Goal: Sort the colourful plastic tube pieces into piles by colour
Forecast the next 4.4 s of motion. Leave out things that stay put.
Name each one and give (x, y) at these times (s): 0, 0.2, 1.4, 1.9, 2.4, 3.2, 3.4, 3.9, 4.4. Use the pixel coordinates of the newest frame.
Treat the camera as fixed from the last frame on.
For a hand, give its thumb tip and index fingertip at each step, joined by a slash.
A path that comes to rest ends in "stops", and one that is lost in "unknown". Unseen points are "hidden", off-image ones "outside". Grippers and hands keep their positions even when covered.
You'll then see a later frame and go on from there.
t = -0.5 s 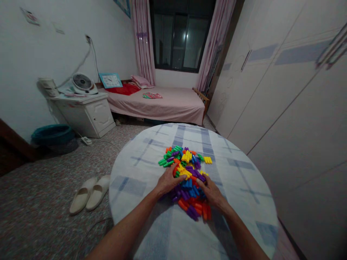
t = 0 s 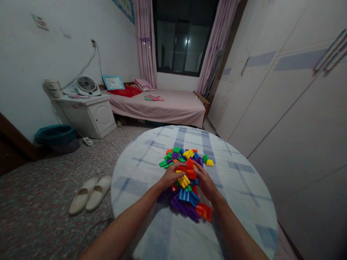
pile of colourful plastic tube pieces: (187, 178) (186, 179) (188, 170) (187, 168) (187, 168) (187, 170) (186, 173) (187, 172) (190, 169)
left hand: (185, 174)/(187, 167) (180, 178)/(184, 175) (181, 179)/(186, 164) (166, 159)/(166, 154) (183, 153)/(178, 148) (176, 154)/(180, 153) (171, 145)/(170, 143) (187, 141)/(186, 144) (195, 142)/(197, 144)

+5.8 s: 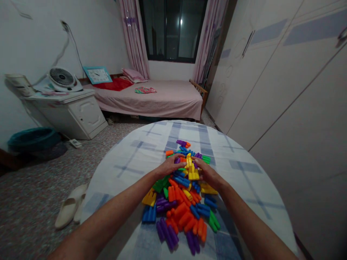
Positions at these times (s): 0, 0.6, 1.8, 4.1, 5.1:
pile of colourful plastic tube pieces: (184, 191) (184, 192) (184, 169) (185, 166) (183, 164)
left hand: (187, 163)/(186, 158) (173, 240)/(182, 206) (157, 190)/(148, 171) (163, 146)/(165, 146) (166, 149)/(166, 146)
right hand: (195, 160)/(190, 159) (193, 236)/(187, 207) (210, 195)/(219, 180) (206, 155)/(205, 148) (202, 154)/(202, 149)

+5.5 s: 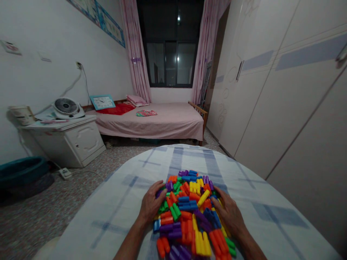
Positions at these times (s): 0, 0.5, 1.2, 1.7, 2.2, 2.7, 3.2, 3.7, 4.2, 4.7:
pile of colourful plastic tube pieces: (189, 212) (189, 213) (191, 213) (191, 218) (189, 222) (190, 222) (188, 222) (191, 212) (188, 205) (189, 223)
left hand: (165, 190)/(166, 186) (164, 191)/(166, 186) (163, 187)/(164, 183) (160, 224)/(158, 207) (168, 253)/(165, 223) (161, 253)/(166, 234) (163, 251)/(168, 243) (187, 246)/(183, 213) (179, 235)/(179, 212) (163, 225)/(165, 214)
right hand: (214, 198)/(212, 187) (215, 199)/(213, 187) (220, 193)/(217, 185) (242, 243)/(240, 225) outside/(220, 237) outside/(222, 246) outside/(219, 243) (206, 259)/(208, 232) (191, 229)/(194, 208) (209, 233)/(212, 214)

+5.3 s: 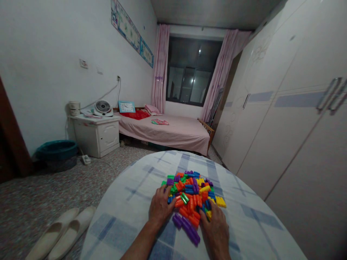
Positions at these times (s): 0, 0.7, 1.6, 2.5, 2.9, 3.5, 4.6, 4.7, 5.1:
left hand: (175, 198)/(172, 187) (174, 194)/(170, 180) (175, 199)/(177, 191) (176, 204)/(178, 199) (179, 207)/(180, 198) (186, 210)/(186, 197) (177, 202)/(180, 191) (179, 202)/(182, 193) (187, 211)/(187, 203)
right hand: (203, 210)/(209, 201) (204, 207)/(207, 200) (201, 209)/(203, 199) (199, 211)/(200, 201) (202, 210)/(201, 203) (201, 210)/(202, 202) (203, 208)/(204, 201) (197, 209)/(199, 200) (195, 211)/(197, 203)

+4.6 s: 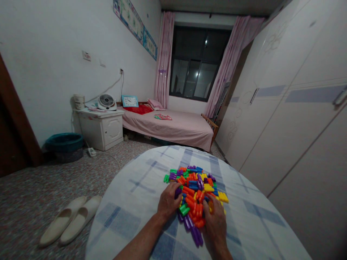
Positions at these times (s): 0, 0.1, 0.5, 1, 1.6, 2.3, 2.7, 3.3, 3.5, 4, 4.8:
left hand: (179, 195)/(183, 185) (181, 196)/(184, 187) (189, 205)/(189, 197) (185, 201)/(187, 198) (177, 194)/(180, 189) (185, 196)/(184, 191) (185, 201)/(183, 189) (179, 190)/(180, 187) (179, 193)/(179, 185) (180, 197)/(182, 191) (188, 210)/(189, 197)
right hand: (205, 202)/(206, 196) (200, 203)/(202, 194) (197, 205)/(199, 197) (199, 205)/(200, 197) (199, 206)/(197, 203) (206, 203)/(207, 197) (197, 206)/(199, 194) (207, 204)/(204, 197) (206, 203)/(205, 196) (201, 205)/(200, 197) (205, 204)/(204, 200)

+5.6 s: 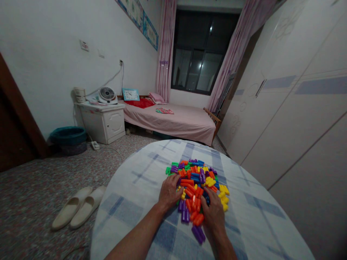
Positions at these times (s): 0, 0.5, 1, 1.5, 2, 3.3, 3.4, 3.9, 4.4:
left hand: (182, 187)/(182, 176) (180, 187)/(183, 180) (181, 186)/(184, 180) (184, 191)/(186, 183) stops

